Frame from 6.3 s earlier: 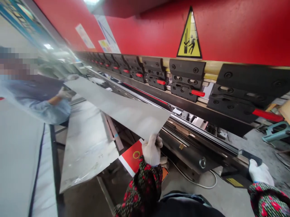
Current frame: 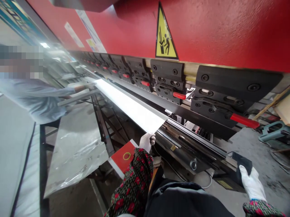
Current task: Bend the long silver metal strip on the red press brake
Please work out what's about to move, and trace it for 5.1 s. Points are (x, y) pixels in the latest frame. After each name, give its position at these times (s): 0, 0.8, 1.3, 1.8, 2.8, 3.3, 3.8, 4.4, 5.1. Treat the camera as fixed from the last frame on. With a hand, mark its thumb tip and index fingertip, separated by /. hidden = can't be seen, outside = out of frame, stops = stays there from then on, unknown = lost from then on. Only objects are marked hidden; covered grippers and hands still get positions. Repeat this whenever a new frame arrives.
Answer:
long silver metal strip: (129, 105) (131, 104) (133, 104) (133, 103) (131, 100) (131, 99) (127, 95) (127, 97) (132, 101)
left hand: (154, 132)/(153, 134) (156, 131)/(154, 132) (158, 129)/(156, 130) (158, 128)/(156, 130) (158, 125)/(158, 127) (157, 122)/(158, 125) (160, 111)/(159, 116) (159, 113)/(158, 118) (158, 124)/(158, 127)

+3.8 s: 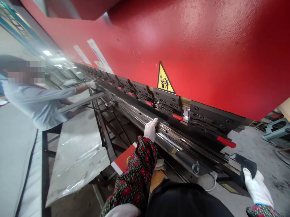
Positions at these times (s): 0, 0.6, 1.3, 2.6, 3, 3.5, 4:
long silver metal strip: (126, 104) (126, 106) (130, 109) (133, 109) stops
left hand: (158, 118)/(157, 123) (157, 120)/(157, 124) (157, 131)/(157, 133) (158, 135)/(157, 135) (159, 133)/(157, 134) unknown

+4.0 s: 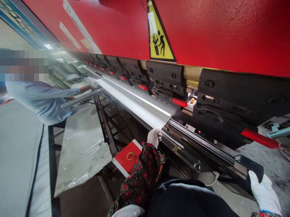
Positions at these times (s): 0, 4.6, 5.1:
right hand: (253, 169)/(262, 176) (247, 179)/(257, 180) (249, 177)/(257, 178)

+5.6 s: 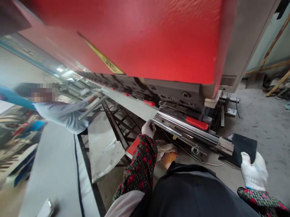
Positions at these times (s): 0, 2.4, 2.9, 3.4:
long silver metal strip: (128, 104) (107, 114) (106, 114) (105, 114)
left hand: (151, 120)/(151, 121) (155, 122)/(155, 125) unknown

